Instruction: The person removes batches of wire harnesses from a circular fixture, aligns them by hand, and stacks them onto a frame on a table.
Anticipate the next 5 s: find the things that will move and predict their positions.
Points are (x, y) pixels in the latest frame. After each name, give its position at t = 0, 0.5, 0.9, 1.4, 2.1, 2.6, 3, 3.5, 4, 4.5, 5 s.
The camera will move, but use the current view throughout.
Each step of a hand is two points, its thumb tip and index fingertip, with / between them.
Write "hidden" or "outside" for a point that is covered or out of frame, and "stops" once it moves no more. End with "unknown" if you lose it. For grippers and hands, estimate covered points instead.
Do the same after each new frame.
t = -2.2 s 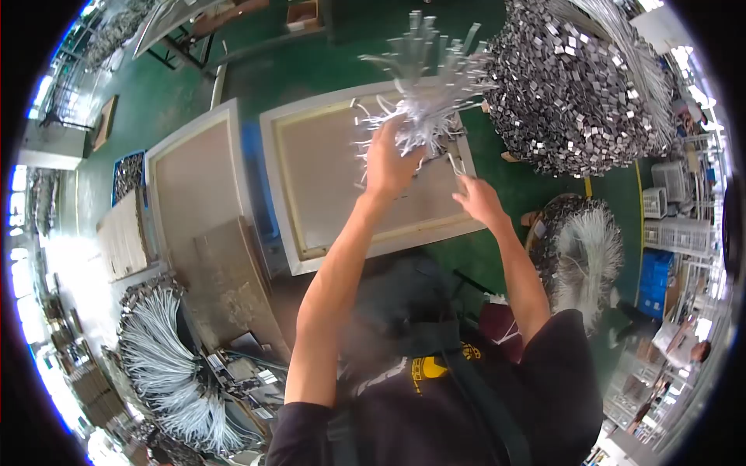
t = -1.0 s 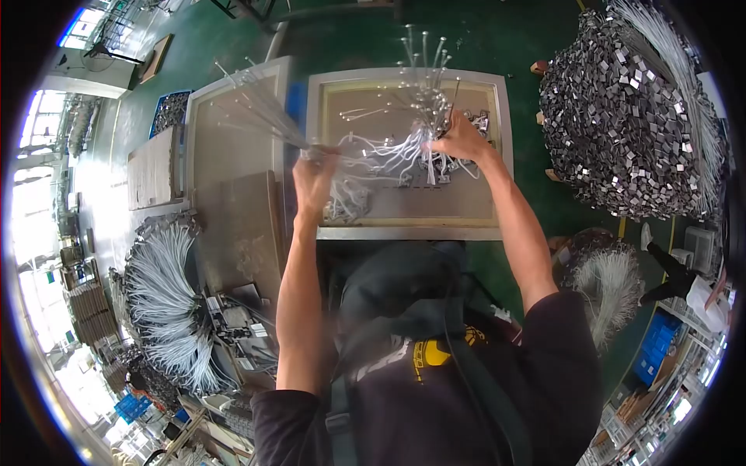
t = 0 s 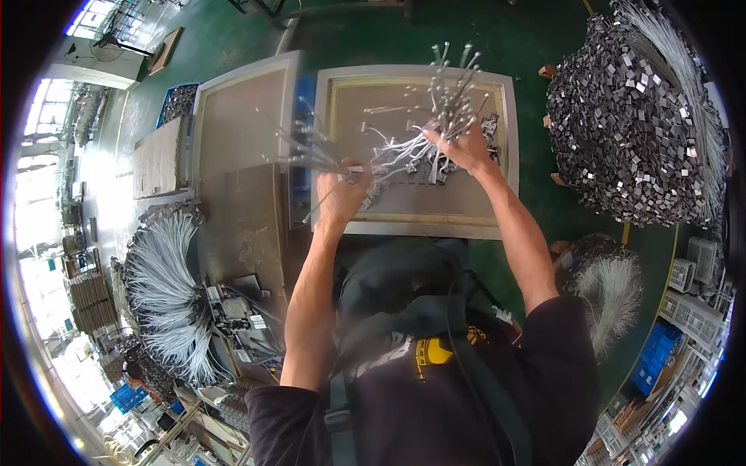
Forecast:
bundle of white wire harnesses: (444, 128) (451, 110) (453, 118) stops
bundle of white wire harnesses: (344, 170) (325, 175) (315, 178) (308, 188) (308, 185) (312, 180) (306, 183) (305, 185) (237, 233) (150, 287) (186, 282)
left hand: (366, 167)/(357, 170) (350, 168)/(345, 171) (342, 167)/(339, 170) (336, 174)/(335, 175) (339, 178)/(337, 177) (343, 172)/(340, 172) (338, 180)/(337, 179) (345, 181)/(340, 176) (245, 203)/(258, 225) (147, 265)/(157, 275) (194, 262)/(193, 259)
right hand: (423, 139)/(429, 126) (430, 109)/(440, 113) (443, 148)/(458, 134) (392, 158)/(400, 155) (407, 149)/(412, 155) (409, 161)/(415, 162) (420, 162)/(423, 165) (379, 203)/(377, 157) (310, 236)/(304, 190) (214, 275)/(193, 240) (215, 233)/(204, 234)

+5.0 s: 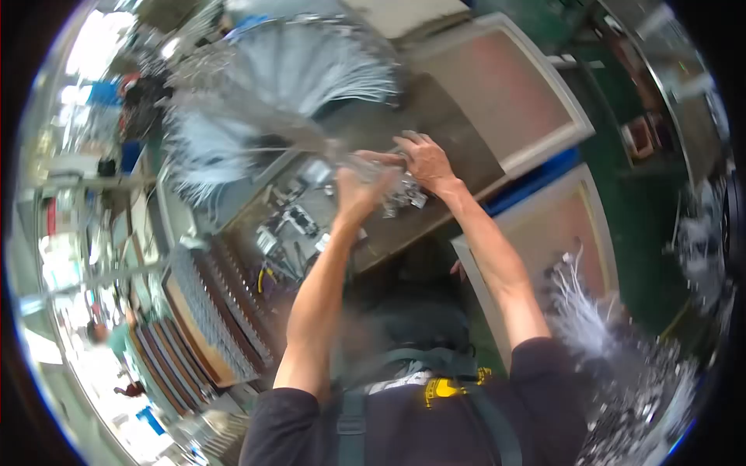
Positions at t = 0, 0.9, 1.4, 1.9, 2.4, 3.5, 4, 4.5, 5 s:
bundle of white wire harnesses: (332, 151) (364, 143) (361, 138) (341, 145) (317, 159) (296, 117) (318, 119) (328, 110) hidden
left hand: (394, 172)/(390, 162) (379, 166)/(373, 166) (371, 158)/(365, 158) (379, 158)/(375, 160) (358, 156)/(363, 157) (262, 137)/(258, 131) (276, 136)/(280, 131) (333, 166)/(335, 161) (578, 310)/(586, 304)
right hand: (413, 153)/(401, 136) (407, 191)/(389, 167) (376, 216)/(380, 171) (371, 205)/(390, 159) (374, 193)/(377, 174) (329, 116)/(328, 106) (358, 112)/(355, 109) (356, 111)/(344, 94) (517, 351)/(524, 348)

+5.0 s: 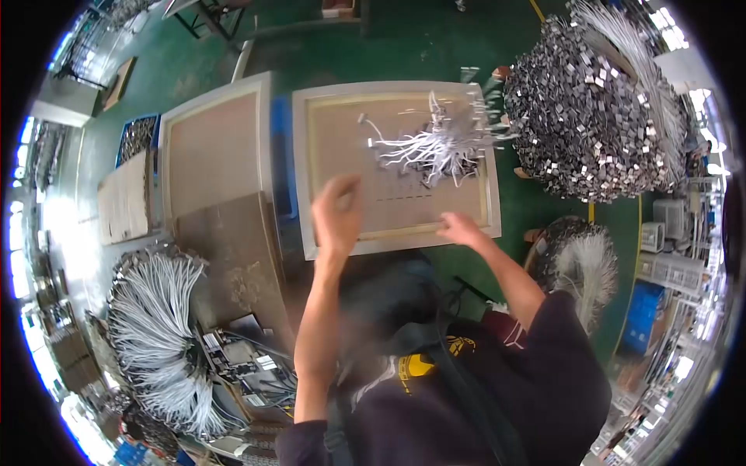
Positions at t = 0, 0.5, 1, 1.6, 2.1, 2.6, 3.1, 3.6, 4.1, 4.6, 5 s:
bundle of white wire harnesses: (449, 142) (429, 164) (486, 173) (492, 185) (486, 184) (489, 193) stops
bundle of white wire harnesses: hidden hidden (337, 146) (340, 151) (319, 157) (301, 207) (296, 261) (310, 279) (270, 293) (270, 273) (268, 269)
left hand: (355, 187)/(354, 173) (436, 179)/(445, 169) (361, 153)/(359, 146) (374, 137)/(371, 130) (350, 157)/(349, 151) (333, 191)/(332, 180) (327, 241)/(324, 231) (341, 255)/(339, 246) (294, 264)/(285, 257) (291, 247)/(287, 238) (292, 240)/(287, 231)
right hand: (439, 232)/(442, 221) (438, 181)/(446, 150) (482, 172)/(482, 153) (495, 173)/(491, 167) (490, 169)/(488, 162) (410, 190)/(414, 180) (387, 223)/(384, 216) (379, 217)/(378, 216) (366, 206)/(372, 198) (380, 212)/(381, 208) (381, 231)/(380, 229)

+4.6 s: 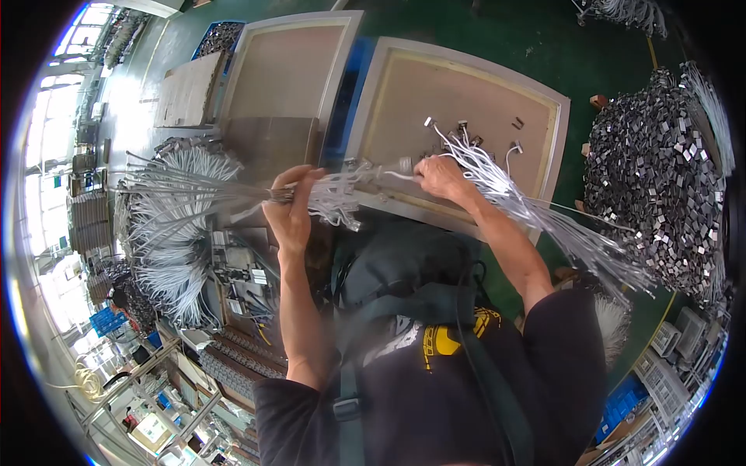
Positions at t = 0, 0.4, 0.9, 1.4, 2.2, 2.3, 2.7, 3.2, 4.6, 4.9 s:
bundle of white wire harnesses: (277, 193) (278, 189) (269, 187) (228, 198) (166, 229) (192, 222) (201, 229) (196, 235) stops
left hand: (307, 176)/(306, 167) (310, 171)/(310, 161) (297, 172)/(300, 159) (259, 175)/(259, 161) (165, 204)/(173, 198) (202, 198)/(199, 197) (211, 203)/(202, 202) (212, 209)/(200, 205) (203, 212)/(205, 210) (202, 214)/(205, 213)
right hand: (419, 179)/(422, 176) (410, 197)/(411, 194) (402, 188)/(405, 185) (388, 208)/(382, 164) (232, 227)/(220, 191) (251, 223)/(238, 190) (274, 170)/(268, 164) (239, 191)/(237, 184) (267, 196)/(249, 184) (259, 197)/(245, 192)

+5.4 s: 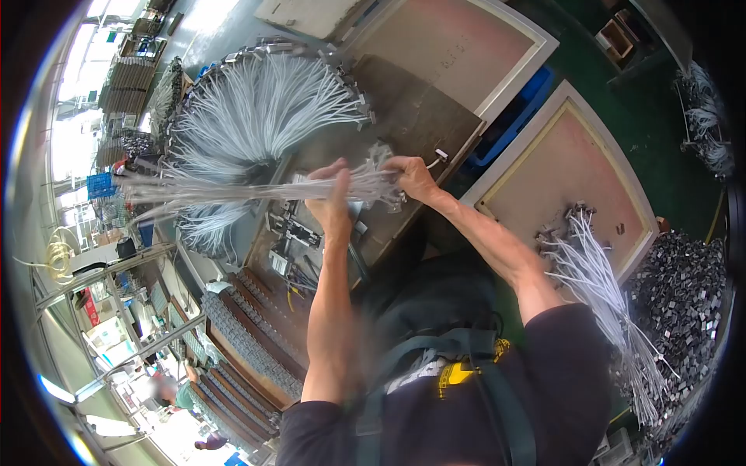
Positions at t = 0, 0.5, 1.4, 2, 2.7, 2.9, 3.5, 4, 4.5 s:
bundle of white wire harnesses: (297, 190) (298, 184) (292, 186) (289, 157) (291, 138) (302, 141) (294, 171) (264, 158) (251, 150)
left hand: (343, 170)/(334, 165) (340, 171)/(322, 157) (326, 169)/(306, 157) (337, 146)/(336, 142) (340, 135)/(343, 148) (346, 146)/(348, 160) (345, 176)/(338, 166) (234, 189)/(243, 196) (246, 182)/(244, 176)
right hand: (396, 179)/(379, 165) (418, 172)/(416, 168) (404, 172)/(394, 168) (377, 205)/(376, 157) (369, 195)/(370, 156) (372, 196)/(375, 157) (373, 160)/(373, 152) (315, 128)/(308, 125) (257, 131)/(258, 132)

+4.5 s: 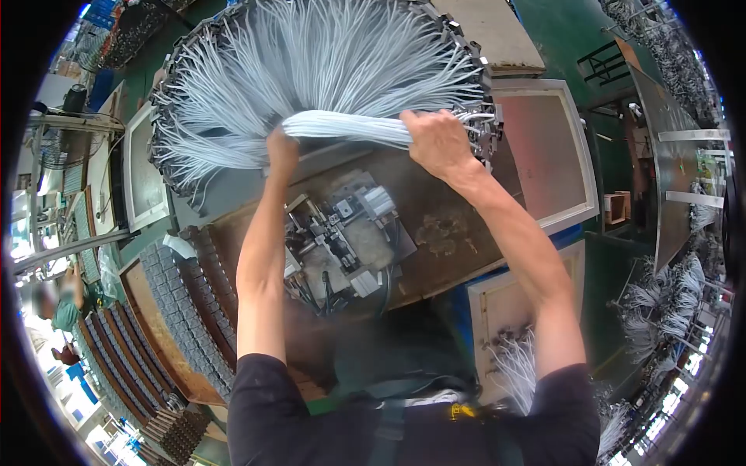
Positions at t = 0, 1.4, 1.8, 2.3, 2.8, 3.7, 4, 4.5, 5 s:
bundle of white wire harnesses: (521, 373) (521, 373) (521, 373) (521, 373) (523, 408) (539, 405) stops
bundle of white wire harnesses: (367, 128) (404, 128) (442, 143) hidden hidden hidden hidden hidden hidden
bundle of white wire harnesses: hidden hidden hidden hidden (555, 368) (594, 365) (596, 344) (574, 288) (462, 199)
left hand: (293, 137)/(293, 127) (376, 146)/(354, 115) (374, 137)/(372, 104) (520, 219)/(535, 196) (550, 378)/(549, 372) (603, 360)/(589, 370) (612, 367)/(603, 369) (593, 321)/(583, 319) (512, 235)/(505, 231)
right hand: (416, 129)/(416, 130) (447, 124)/(441, 118) (471, 194)/(476, 162) (475, 390)/(476, 389) (531, 402)/(535, 399) (525, 403)/(553, 384) (555, 352)/(568, 343) (531, 323)/(543, 287) (469, 269)/(501, 236)

